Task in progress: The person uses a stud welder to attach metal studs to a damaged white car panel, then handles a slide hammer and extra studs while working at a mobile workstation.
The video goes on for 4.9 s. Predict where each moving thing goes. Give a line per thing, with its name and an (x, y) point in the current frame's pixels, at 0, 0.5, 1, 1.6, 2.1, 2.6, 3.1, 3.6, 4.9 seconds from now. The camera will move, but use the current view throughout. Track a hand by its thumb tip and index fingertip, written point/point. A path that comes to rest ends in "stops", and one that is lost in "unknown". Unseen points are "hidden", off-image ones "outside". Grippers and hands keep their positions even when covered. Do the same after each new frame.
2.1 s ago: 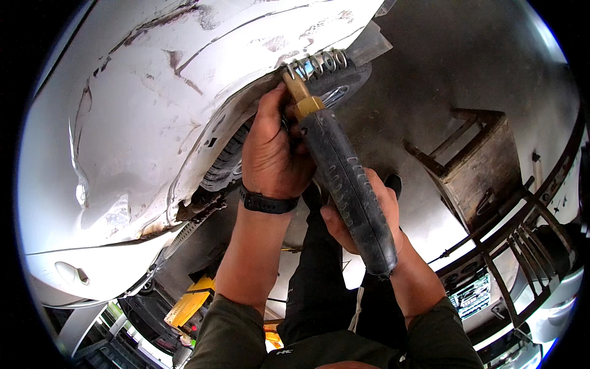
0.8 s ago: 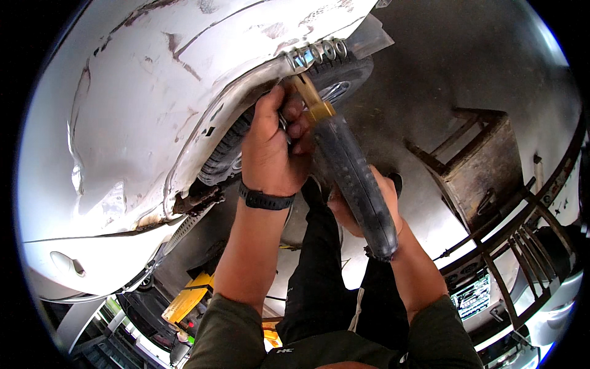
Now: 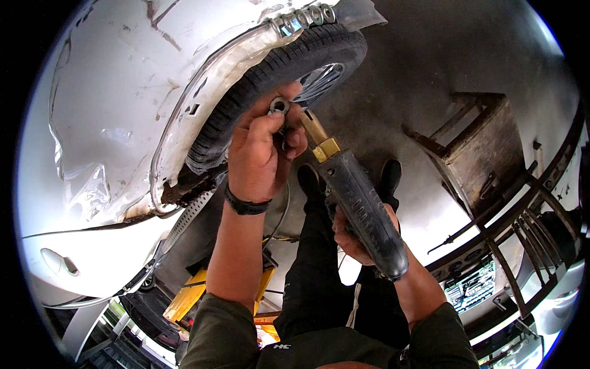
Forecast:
black stud welder gun with brass tip: (360, 205) (360, 201) (353, 195) (349, 169) (334, 155) (335, 150) (335, 150) (369, 190) (338, 174)
handful of metal washers: (281, 135) (270, 136) (255, 138) (271, 90) (266, 99) (262, 108) (258, 117) (261, 141) hidden
metal pull washer: (279, 106) (274, 114) (259, 117) (271, 61) (270, 40) (268, 39) (263, 34) stops
metal pull washer: hidden hidden hidden hidden hidden hidden hidden (254, 115) (264, 64)
left hand: (276, 114)/(291, 87) (261, 116)/(290, 92) (247, 115)/(289, 92) (262, 69)/(276, 69) (250, 60)/(277, 50) (246, 59)/(276, 51) (243, 100)/(263, 95) (245, 120)/(261, 101) (286, 99)/(269, 68)
right hand: (336, 239)/(342, 217) (340, 242)/(334, 218) (342, 252)/(321, 224) (327, 209)/(323, 181) (312, 184)/(319, 153) (321, 178)/(325, 148) (322, 175)/(327, 145) (347, 222)/(344, 202) (316, 210)/(320, 178)

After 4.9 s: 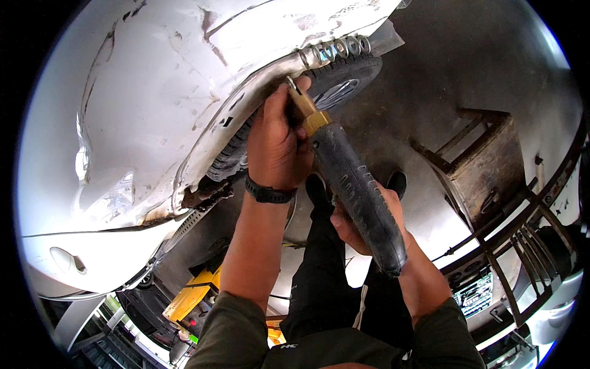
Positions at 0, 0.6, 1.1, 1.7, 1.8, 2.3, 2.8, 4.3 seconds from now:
black stud welder gun with brass tip: (355, 190) (351, 181) (352, 179) (355, 176) (355, 176) (352, 177) (354, 175) (361, 166)
metal pull washer: (291, 83) (289, 67) (290, 66) (291, 66) (291, 65) (288, 67) (288, 65) (295, 63)
left hand: (310, 117)/(296, 86) (286, 73)/(301, 74) (278, 71)/(299, 75) (276, 70)/(298, 78) (276, 72)/(299, 79) (278, 81)/(298, 92) (327, 195)/(337, 204) (300, 122)/(318, 115)
right hand: (333, 222)/(338, 193) (340, 204)/(342, 181) (341, 201)/(342, 179) (338, 214)/(344, 176) (340, 198)/(344, 174) (343, 211)/(343, 178) (348, 211)/(350, 179) (340, 202)/(348, 164)

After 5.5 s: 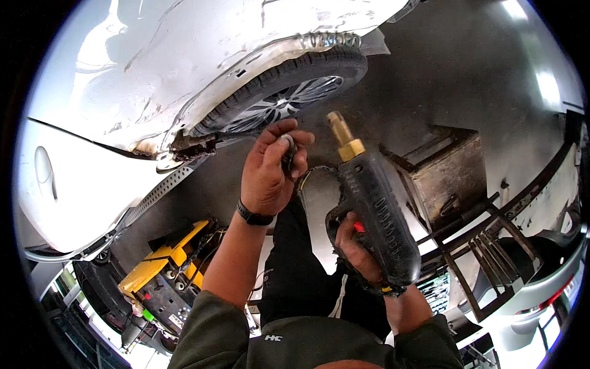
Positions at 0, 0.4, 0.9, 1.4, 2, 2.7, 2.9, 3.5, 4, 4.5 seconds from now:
black stud welder gun with brass tip: (376, 208) (328, 215) (323, 202) (320, 147) (314, 138) (316, 140) (318, 139) (338, 188) (322, 190) (319, 182)
handful of metal washers: (289, 161) (265, 149) (273, 139) hidden hidden (277, 114) (280, 128) (274, 125) (269, 123) (268, 115)
metal pull washer: (288, 141) (269, 132) (281, 119) (288, 56) (290, 44) stops
metal pull washer: hidden hidden hidden hidden hidden hidden hidden (274, 112) (277, 104) (275, 95)
left hand: (282, 137)/(294, 124) (259, 125)/(273, 130) (268, 115)/(285, 118) (292, 82)/(291, 70) (297, 72)/(293, 57) (278, 99)/(290, 93) (274, 120)/(284, 110) (269, 107)/(278, 102) (266, 100)/(278, 102) (266, 94)/(278, 95)
right hand: (370, 223)/(352, 216) (311, 241)/(307, 229) (302, 231)/(307, 211) (299, 177)/(309, 145) (302, 158)/(311, 135) (307, 165)/(314, 146) (307, 157)/(316, 135) (312, 210)/(318, 194) (303, 217)/(307, 201) (301, 204)/(303, 192)

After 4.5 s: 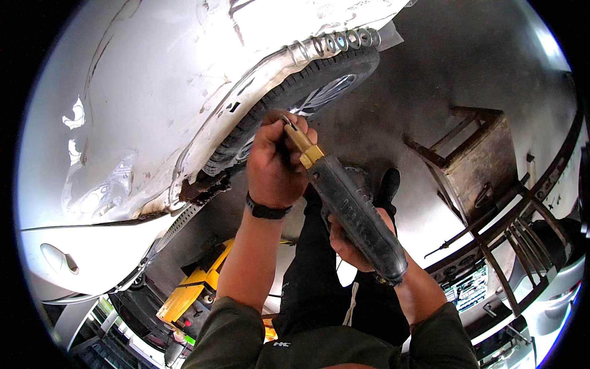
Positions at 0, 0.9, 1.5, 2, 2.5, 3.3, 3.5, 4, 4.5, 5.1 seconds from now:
black stud welder gun with brass tip: (352, 209) (345, 177) (340, 169) (342, 169) (345, 167) (358, 214) (358, 213) (359, 208) (352, 179) (338, 171)
handful of metal washers: (282, 148) hidden hidden hidden (303, 171) (278, 150) (281, 148) (283, 148) hidden hidden
metal pull washer: (286, 121) (277, 68) (277, 59) stops
metal pull washer: hidden hidden hidden hidden hidden (273, 122) (281, 119) (290, 122) (275, 77) (271, 68)
left hand: (274, 122)/(289, 122) (268, 86)/(290, 77) (264, 79)/(287, 67) (270, 83)/(287, 69) (289, 157)/(305, 153) (276, 126)/(296, 121) (276, 123)/(298, 121) (268, 122)/(301, 113) (252, 88)/(280, 82) (309, 118)/(276, 76)
right hand: (335, 238)/(336, 222) (329, 212)/(330, 180) (330, 195)/(333, 170) (333, 195)/(337, 171) (335, 194)/(340, 169) (344, 249)/(347, 227) (344, 246)/(346, 227) (343, 242)/(345, 220) (330, 219)/(332, 188) (329, 212)/(328, 169)

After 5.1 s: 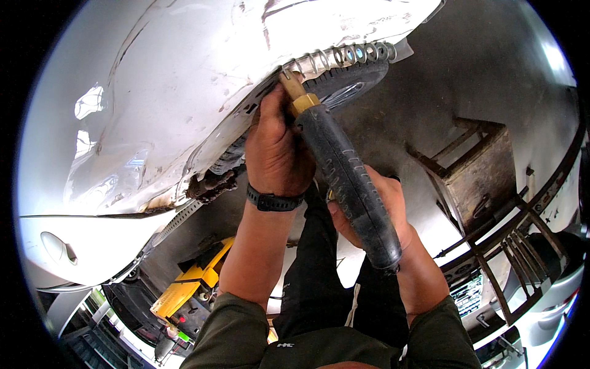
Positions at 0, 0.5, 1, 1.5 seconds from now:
black stud welder gun with brass tip: (346, 178) (347, 179) (354, 179) (376, 217)
handful of metal washers: hidden hidden (330, 211) (294, 170)
left hand: (322, 125)/(291, 82) (309, 121)/(293, 95) (328, 196)/(334, 190) (286, 159)/(299, 152)
right hand: (335, 216)/(336, 175) (342, 218)/(346, 184) (346, 213)/(350, 172) (355, 248)/(360, 229)

